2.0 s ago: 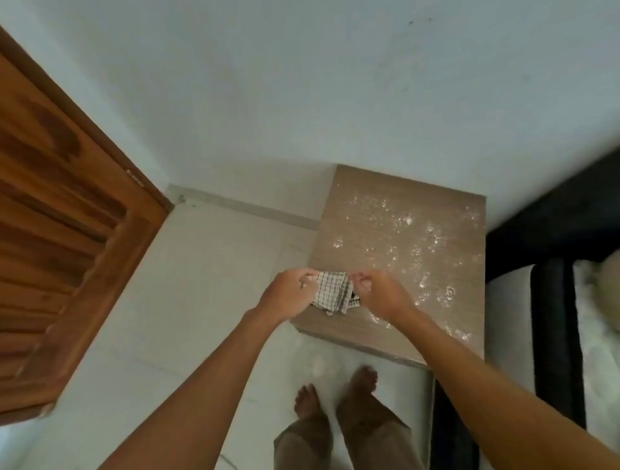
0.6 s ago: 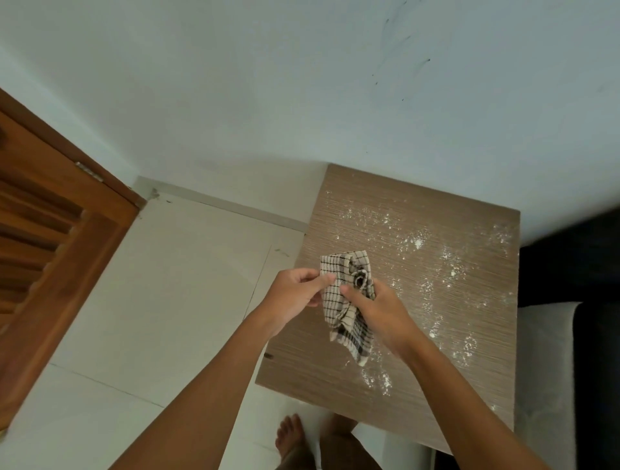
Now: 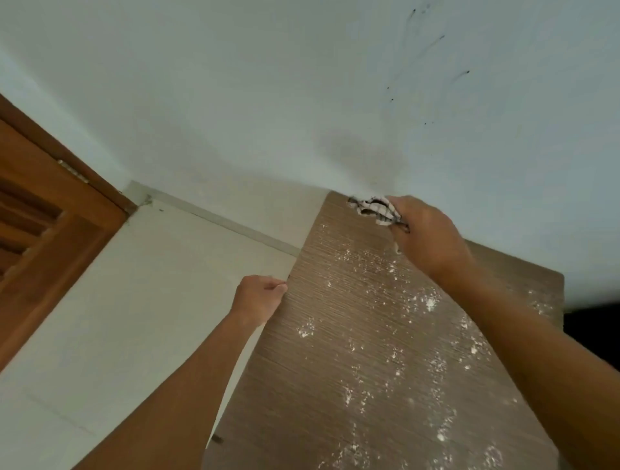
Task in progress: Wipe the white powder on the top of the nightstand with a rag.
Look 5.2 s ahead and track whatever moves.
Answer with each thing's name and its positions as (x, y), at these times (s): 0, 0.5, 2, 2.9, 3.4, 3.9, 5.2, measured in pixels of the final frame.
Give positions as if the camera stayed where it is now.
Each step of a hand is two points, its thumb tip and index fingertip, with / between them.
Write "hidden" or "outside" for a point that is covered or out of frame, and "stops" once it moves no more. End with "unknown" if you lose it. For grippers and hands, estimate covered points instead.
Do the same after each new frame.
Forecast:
checkered rag: (378, 210) (331, 204) (344, 321) (389, 242) (346, 384) (467, 264) (394, 389)
left hand: (284, 287)/(288, 286) (285, 285)/(289, 284) (280, 290)/(286, 290) (317, 277)/(306, 246) (317, 277)/(307, 247) (333, 280)/(318, 250) (383, 297)/(380, 258)
right hand: (386, 220)/(375, 209) (344, 214)/(331, 192) (355, 331)/(333, 328) (397, 257)/(392, 230) (343, 450)/(336, 385) (468, 274)/(455, 262) (378, 423)/(382, 375)

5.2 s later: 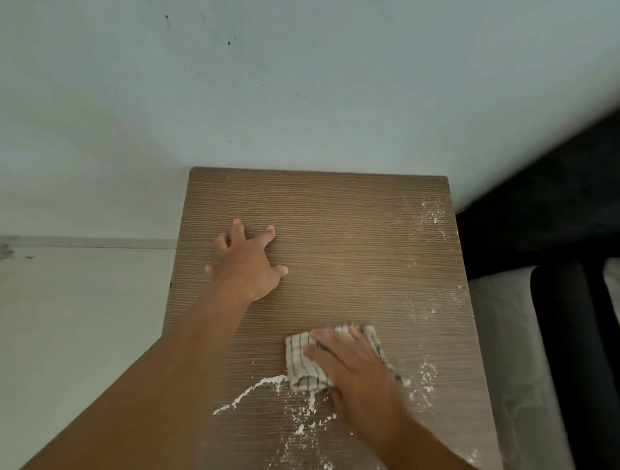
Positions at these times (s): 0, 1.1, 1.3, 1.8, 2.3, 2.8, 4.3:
checkered rag: (322, 357) (357, 394) (444, 290) (417, 176) (396, 283) (434, 229) (389, 186)
left hand: (286, 265)/(272, 225) (301, 276)/(276, 230) (325, 275)/(302, 223) (353, 260)/(339, 206) (355, 259)/(338, 206) (363, 255)/(339, 207) (268, 242)/(253, 215)
right hand: (317, 397)/(304, 348) (365, 403)/(342, 383) (444, 303)/(430, 285) (434, 182)/(415, 164) (394, 302)/(386, 270) (445, 243)/(437, 206) (397, 197)/(399, 175)

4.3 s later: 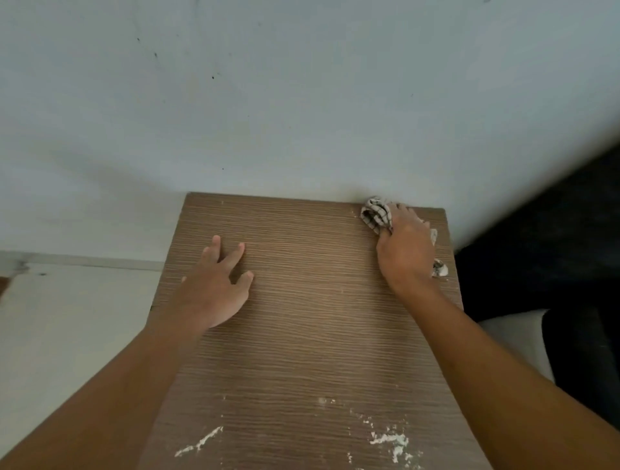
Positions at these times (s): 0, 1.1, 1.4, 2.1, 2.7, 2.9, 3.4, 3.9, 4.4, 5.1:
checkered rag: (382, 216) (341, 255) (272, 366) (251, 322) (240, 281) (209, 278) outside (158, 355) outside outside
left hand: (253, 268)/(243, 240) (224, 285)/(232, 251) (218, 291)/(231, 251) (208, 277)/(231, 253) (206, 270)/(220, 246) (123, 284)/(131, 266) (130, 379)/(141, 371) (70, 410)/(115, 417) (108, 451)/(117, 451) (104, 465)/(113, 464)
right hand: (390, 228)/(392, 205) (351, 263)/(346, 244) (289, 405)/(275, 351) (268, 324)/(250, 302) (254, 286)/(230, 268) (228, 282)/(210, 263) outside (179, 359)/(160, 335) outside outside

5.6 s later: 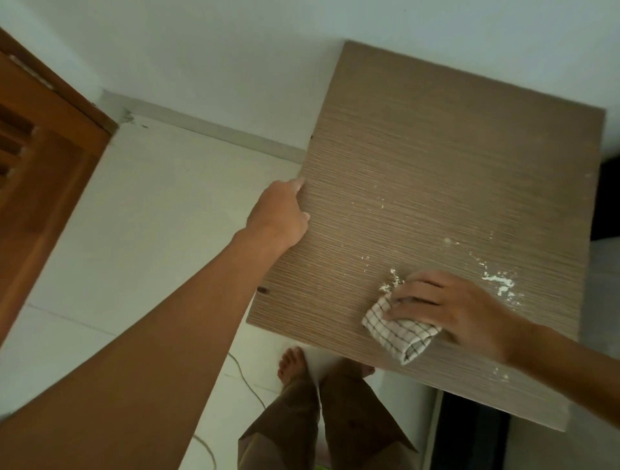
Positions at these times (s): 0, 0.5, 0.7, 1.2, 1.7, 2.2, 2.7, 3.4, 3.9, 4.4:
checkered rag: (399, 331) (397, 128) (369, 162) (394, 274) (338, 263) (487, 237) (470, 99) (438, 260) (378, 231) (428, 258)
left hand: (306, 211)/(300, 171) (311, 201)/(303, 171) (312, 202)/(302, 172) (311, 202)/(302, 174) (313, 204)/(304, 176) (361, 185)/(350, 154) (355, 173)/(367, 143) (350, 175)/(368, 145) (338, 173)/(367, 152) (343, 180)/(367, 156)
right hand: (414, 329)/(384, 307) (408, 140)/(394, 132) (386, 169)/(370, 154) (408, 277)/(381, 255) (355, 265)/(327, 244) (480, 247)/(466, 230) (476, 116)/(468, 118) (454, 263)/(428, 245) (392, 232)/(373, 210) (428, 233)/(408, 223)

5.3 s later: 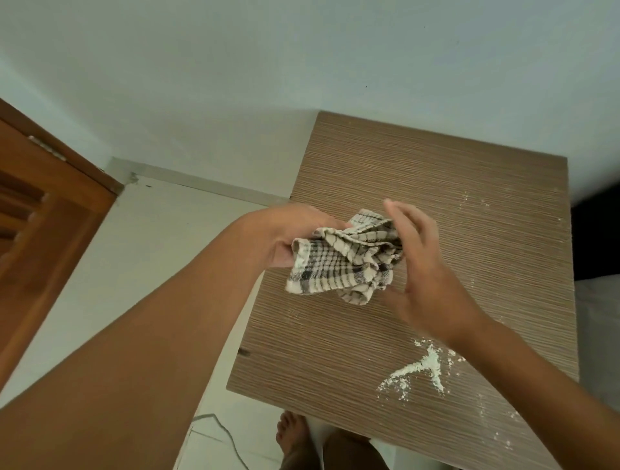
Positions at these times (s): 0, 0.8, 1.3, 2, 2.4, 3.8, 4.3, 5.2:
checkered rag: (347, 258) (282, 233) (319, 364) (250, 321) (376, 440) (395, 212) (320, 260) (488, 155)
left hand: (351, 234)/(356, 248) (252, 283)/(265, 289) (252, 273)/(256, 278) (245, 254)/(259, 261) (276, 265)/(276, 263) (291, 228)/(298, 221) (265, 226)/(275, 214) (382, 224)/(387, 193)
right hand: (369, 289)/(380, 201) (314, 230)/(289, 210) (344, 399)/(307, 355) (262, 327)/(235, 298) (384, 456)/(368, 427) (423, 223)/(409, 193) (341, 280)/(319, 249) (514, 173)/(503, 148)

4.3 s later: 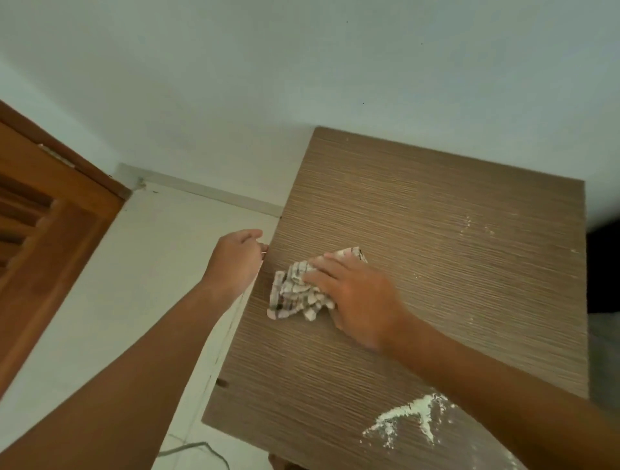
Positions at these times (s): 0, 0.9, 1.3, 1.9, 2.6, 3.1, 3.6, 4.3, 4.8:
checkered rag: (306, 287) (494, 178) (411, 324) (390, 238) (462, 442) (503, 314) outside outside outside
left hand: (251, 249)/(264, 235) (375, 249)/(382, 216) (369, 248)/(382, 218) (366, 239)/(379, 225) (424, 305)/(416, 262) (440, 315)/(454, 274) (433, 312)/(454, 275) (425, 312)/(451, 275) (445, 294)/(459, 263)
right hand: (328, 309)/(307, 275) (522, 198)/(511, 171) (424, 371)/(415, 308) (423, 251)/(403, 215) outside/(475, 414) (532, 356)/(524, 306) outside/(444, 458) outside/(444, 462) outside

